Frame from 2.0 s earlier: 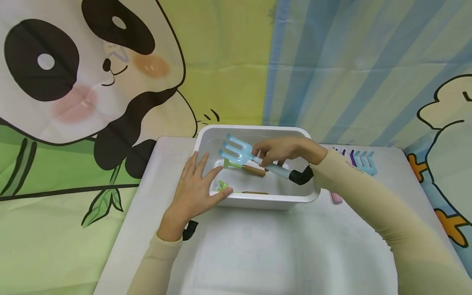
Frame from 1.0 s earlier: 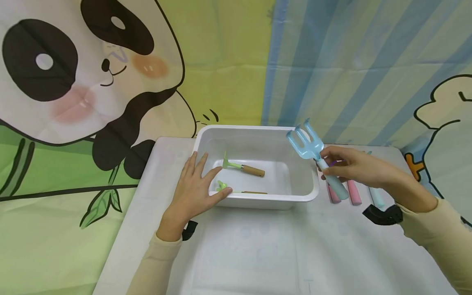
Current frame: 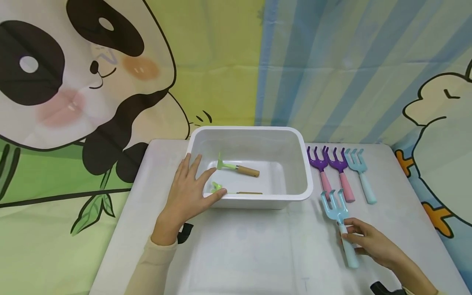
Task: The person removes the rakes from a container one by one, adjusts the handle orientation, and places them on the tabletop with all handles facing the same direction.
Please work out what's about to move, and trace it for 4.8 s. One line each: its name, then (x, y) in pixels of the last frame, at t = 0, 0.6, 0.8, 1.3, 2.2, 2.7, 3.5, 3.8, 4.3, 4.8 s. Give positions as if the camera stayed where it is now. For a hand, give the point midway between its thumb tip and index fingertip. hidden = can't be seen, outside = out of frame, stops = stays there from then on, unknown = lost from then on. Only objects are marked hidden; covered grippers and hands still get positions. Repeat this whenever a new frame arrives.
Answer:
light blue hand rake: (342, 228) (342, 236) (341, 236) (338, 237) stops
right hand: (341, 231) (344, 238) (343, 237) (341, 237) (306, 163) (256, 155) (233, 177) (236, 184) (241, 193) (239, 201)

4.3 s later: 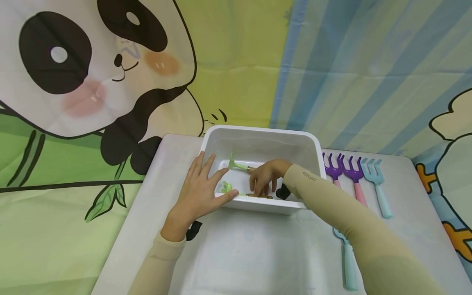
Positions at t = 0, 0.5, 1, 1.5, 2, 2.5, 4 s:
green rake with wooden handle: (246, 194) (246, 194) (246, 194) (245, 194) (246, 183) (253, 168) (345, 173)
right hand: (251, 195) (249, 202) (249, 204) (252, 202) (252, 188) (261, 175) (349, 187)

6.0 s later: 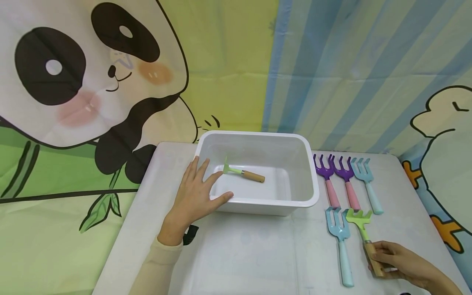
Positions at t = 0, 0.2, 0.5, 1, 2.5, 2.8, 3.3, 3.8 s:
right hand: (370, 253) (369, 253) (370, 251) (370, 236) (270, 152) (251, 154) (242, 163) (243, 173)

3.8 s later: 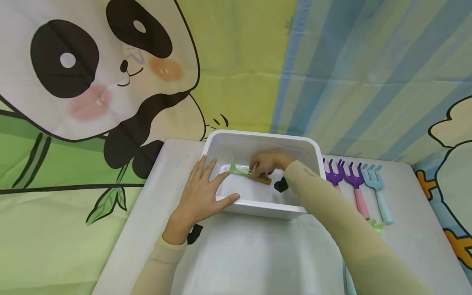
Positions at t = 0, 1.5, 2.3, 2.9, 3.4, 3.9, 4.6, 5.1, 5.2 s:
green rake with wooden handle: (249, 175) (252, 178) (265, 168) (297, 161) (353, 182) (392, 215) (415, 248) (412, 259) (408, 258)
right hand: (250, 175) (255, 184) (268, 173) (296, 166) (350, 186) (389, 219) (412, 254) (409, 268) (406, 268)

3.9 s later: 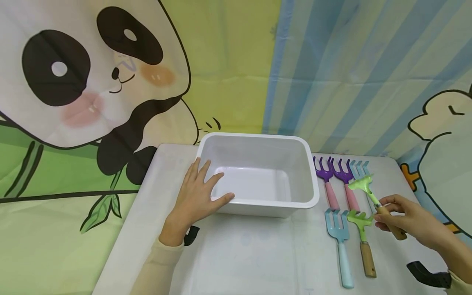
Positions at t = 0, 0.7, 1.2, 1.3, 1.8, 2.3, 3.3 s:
green rake with wooden handle: (378, 206) (402, 236) (400, 247) (396, 247) (394, 246) stops
right hand: (376, 210) (399, 242) (397, 256) (395, 257) (393, 254) (396, 255) (397, 240)

